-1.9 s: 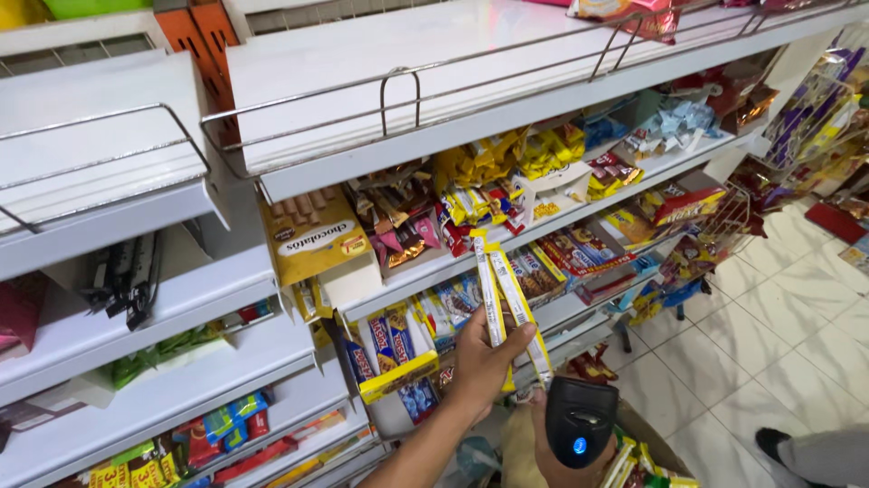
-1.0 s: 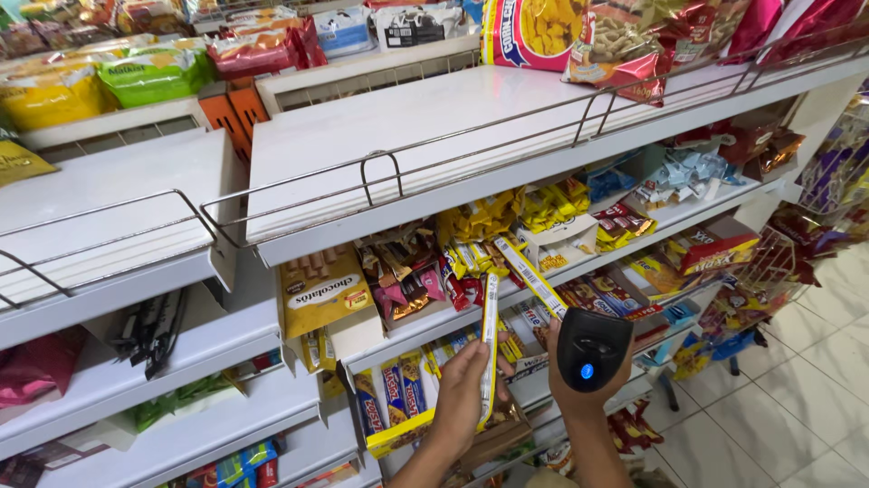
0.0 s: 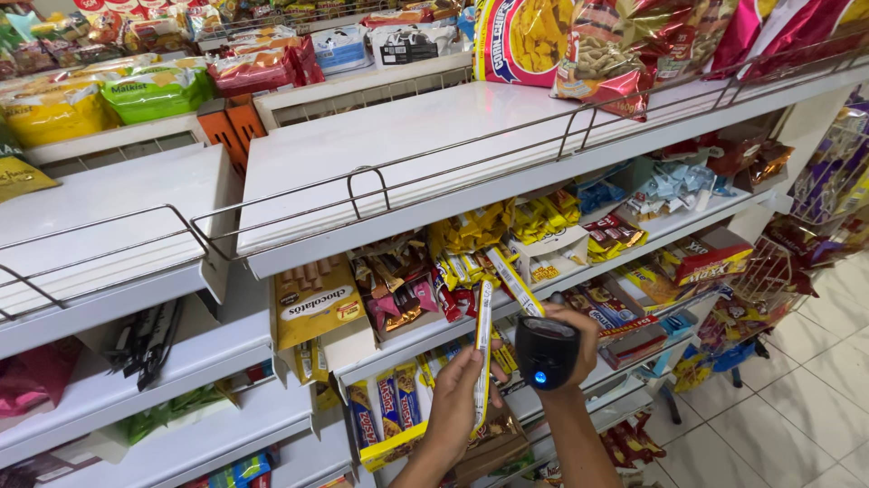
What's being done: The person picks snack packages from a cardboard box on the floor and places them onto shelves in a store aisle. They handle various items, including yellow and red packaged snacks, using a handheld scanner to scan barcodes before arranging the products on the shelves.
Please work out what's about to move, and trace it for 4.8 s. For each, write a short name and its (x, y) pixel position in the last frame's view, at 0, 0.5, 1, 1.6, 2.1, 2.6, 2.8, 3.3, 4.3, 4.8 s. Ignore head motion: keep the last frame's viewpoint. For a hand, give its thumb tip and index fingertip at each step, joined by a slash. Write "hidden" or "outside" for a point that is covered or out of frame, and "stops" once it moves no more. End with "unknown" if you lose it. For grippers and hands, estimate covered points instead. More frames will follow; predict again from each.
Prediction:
black handheld barcode scanner: (546, 352) (565, 319) (562, 416) (580, 368) (535, 295) (554, 415) outside outside outside outside
long yellow snack stick pack: (482, 352) (482, 354) (512, 329) (526, 296) hidden hidden hidden hidden hidden hidden
left hand: (477, 352)/(500, 347) (473, 354)/(501, 349) (517, 334)/(524, 337) (515, 313)/(528, 313) (478, 328)/(483, 317) (511, 427)/(516, 411) outside outside outside outside
right hand: (524, 328)/(553, 321) (530, 314)/(553, 305) (513, 410)/(551, 369) (546, 348)/(569, 338) (507, 297)/(528, 284) (526, 433)/(534, 414) outside outside outside outside

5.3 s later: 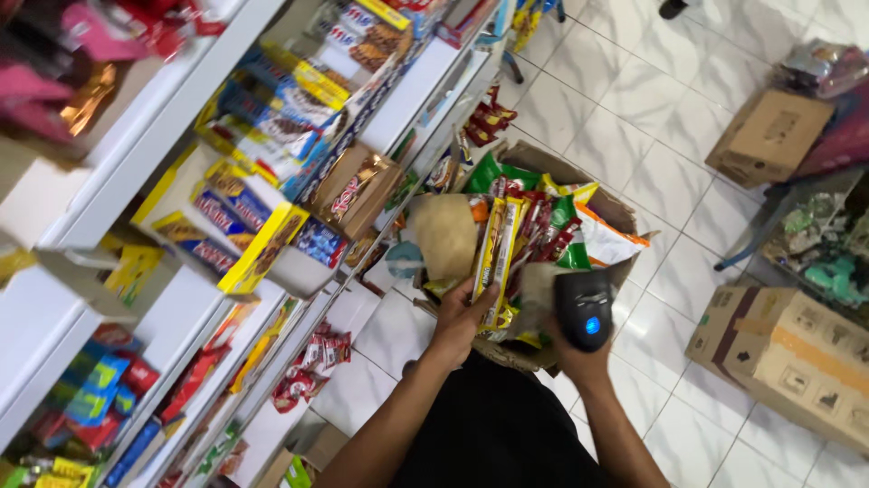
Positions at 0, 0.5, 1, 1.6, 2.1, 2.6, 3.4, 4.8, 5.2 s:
black handheld barcode scanner: (584, 309) (535, 302) (441, 344) (415, 322) (425, 339) (487, 319) (573, 295) (593, 312) (584, 311)
long yellow snack stick pack: (506, 260) (451, 347) (370, 378) (339, 392) (387, 345) (444, 308) (476, 305) (493, 300) (507, 318)
long yellow snack stick pack: (489, 255) (436, 331) (361, 377) (330, 389) (379, 345) (430, 312) (462, 295) (482, 298) (494, 314)
checkered cloth: (539, 297) (476, 323) (363, 416) (312, 405) (384, 412) (457, 393) (519, 355) (552, 315) (557, 310)
left hand: (495, 289)/(503, 284) (440, 368)/(448, 352) (370, 420)/(353, 378) (343, 439)/(322, 394) (390, 397)/(387, 359) (444, 357)/(440, 329) (476, 324)/(477, 311) (499, 333)/(503, 322) (503, 363)/(502, 338)
right hand: (548, 320)/(561, 301) (495, 328)/(508, 311) (404, 375)/(414, 346) (376, 354)/(386, 330) (398, 373)/(403, 342) (464, 350)/(471, 330) (547, 323)/(525, 306) (547, 322)/(572, 300) (563, 326)/(592, 294)

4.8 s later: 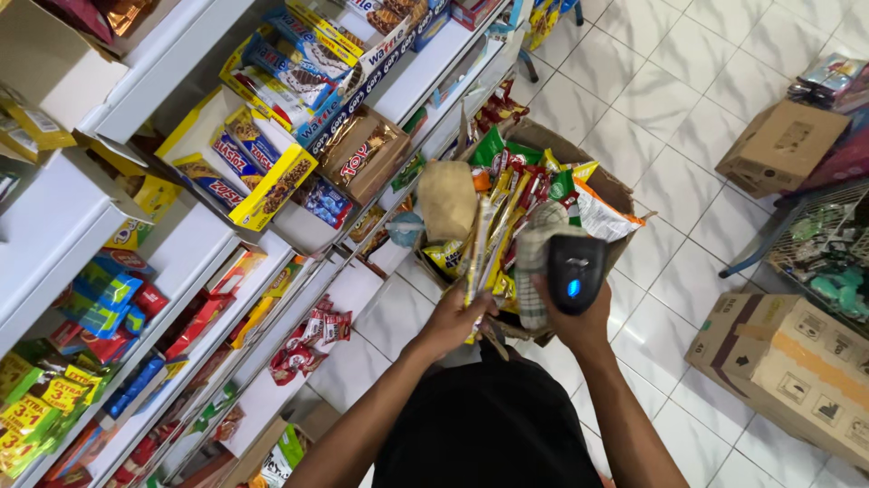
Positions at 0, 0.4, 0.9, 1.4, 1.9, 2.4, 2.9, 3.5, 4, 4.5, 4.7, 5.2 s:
black handheld barcode scanner: (576, 272) (570, 275) (562, 269) (496, 234) (462, 234) (431, 309) (431, 312) (439, 295) (411, 272) (433, 246) (465, 248) (530, 130)
long yellow snack stick pack: (483, 264) (498, 286) (480, 279) (454, 288) (426, 287) (380, 268) (386, 264) (411, 273) (342, 249) (324, 221) (351, 188) (425, 23)
long yellow snack stick pack: (474, 262) (486, 281) (459, 270) (421, 257) (394, 269) (342, 273) (353, 271) (384, 274) (304, 258) (255, 204) (272, 156) (296, 34)
left hand: (488, 295)/(492, 287) (492, 327)/(492, 306) (476, 305)/(482, 300) (440, 298)/(459, 287) (423, 307)/(430, 284) (379, 305)/(379, 280) (386, 319)/(386, 278) (404, 332)/(407, 291) (367, 279)/(355, 253) (324, 237)/(321, 212) (350, 195)/(342, 179) (320, 99)/(344, 69)
right hand: (532, 281)/(557, 262) (549, 290)/(577, 259) (530, 277)/(545, 269) (464, 263)/(469, 242) (432, 265)/(437, 244) (433, 342)/(433, 313) (433, 343)/(431, 315) (445, 332)/(441, 303) (389, 306)/(393, 284) (391, 273)/(397, 247) (405, 251)/(419, 235) (471, 111)/(483, 100)

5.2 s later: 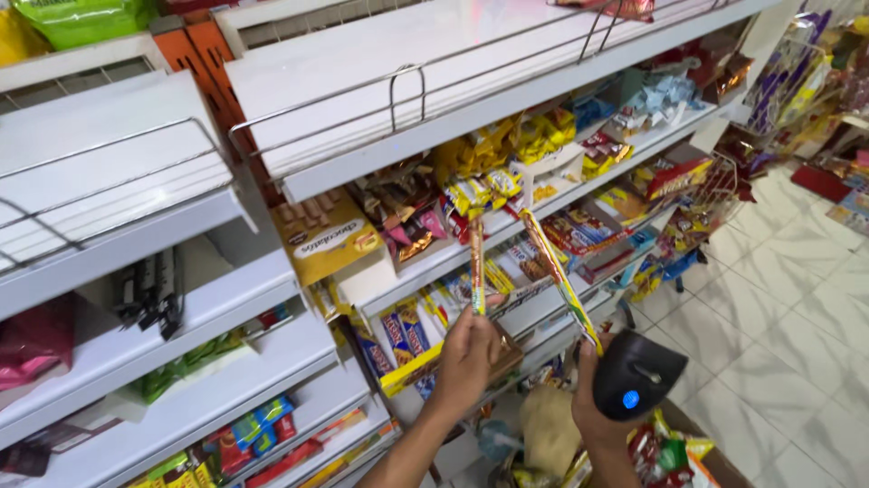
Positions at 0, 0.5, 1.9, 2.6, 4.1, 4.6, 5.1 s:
black handheld barcode scanner: (635, 375) (607, 276) (604, 309) (556, 245) (686, 459) (690, 474) (720, 469)
long yellow snack stick pack: (561, 278) (537, 212) hidden hidden hidden hidden hidden
long yellow snack stick pack: (478, 271) (490, 271) (503, 236) hidden hidden hidden hidden
left hand: (484, 316)/(500, 296) (497, 289)/(499, 275) (514, 238)/(513, 239) (488, 246)/(482, 240) (607, 457)/(609, 426) (615, 459)/(616, 432) (658, 468)/(649, 444)
right hand: (586, 346)/(597, 341) (584, 265)/(600, 249) (547, 290)/(565, 273) (518, 231)/(545, 206) (651, 469)/(680, 458) outside/(677, 477) (684, 482)/(691, 463)

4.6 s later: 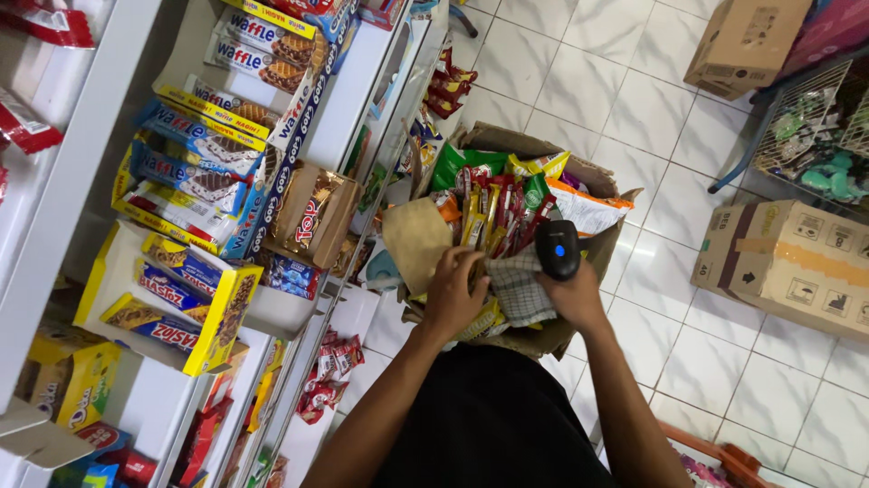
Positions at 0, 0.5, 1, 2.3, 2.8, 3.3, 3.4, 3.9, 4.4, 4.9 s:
black handheld barcode scanner: (558, 249) (579, 243) (565, 264) (531, 384) (641, 308) (650, 262) (662, 253) (651, 222) (527, 275) (469, 308)
checkered cloth: (520, 287) (524, 291) (466, 333) (476, 400) (574, 322) (589, 288) (595, 277) (564, 254) (473, 294) (418, 319)
bunch of red snack stick packs: hidden hidden hidden (506, 226) (506, 226) (498, 214) (505, 215) (461, 268) (441, 315) (432, 370)
left hand: (487, 279)/(481, 253) (518, 291)/(508, 261) (479, 360)/(456, 341) (441, 363)/(444, 350) (535, 257)/(521, 240) (536, 221)/(520, 211) (540, 221)/(525, 207) (474, 264)/(459, 253) (440, 303)/(442, 290) (409, 330)/(416, 325)
right hand: (538, 278)/(548, 258) (549, 274)/(553, 250) (526, 288)/(535, 257) (504, 403)/(514, 393) (605, 323)/(610, 313) (619, 286)/(624, 274) (627, 276)/(635, 262) (602, 258)/(610, 212) (494, 306)/(499, 279) (447, 340)/(455, 322)

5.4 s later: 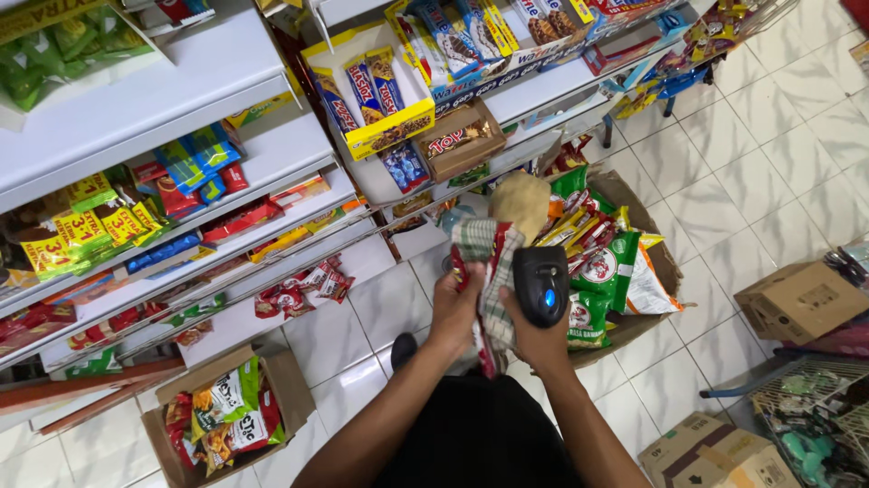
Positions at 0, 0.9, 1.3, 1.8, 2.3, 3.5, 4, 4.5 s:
black handheld barcode scanner: (542, 285) (507, 309) (549, 299) (548, 316) (547, 337) (559, 305) (587, 298) (581, 310)
checkered cloth: (489, 278) (501, 258) (524, 287) (533, 323) (556, 338) (628, 281) stops
bunch of red snack stick packs: (481, 298) (463, 225) (496, 273) (507, 283) (505, 300) (515, 306) (477, 275) (480, 282)
left hand: (481, 266)/(488, 269) (467, 239)/(482, 246) (501, 271)/(508, 263) (514, 283)/(518, 278) (523, 280)/(516, 276) (526, 297)/(523, 290) (477, 260)/(473, 255) (510, 279)/(504, 275)
right hand: (502, 294)/(516, 289) (482, 328)/(494, 309) (509, 305)/(521, 300) (511, 319)/(523, 314) (521, 352)/(538, 332) (528, 321)/(534, 307) (552, 306)/(560, 296) (542, 314)/(551, 303)

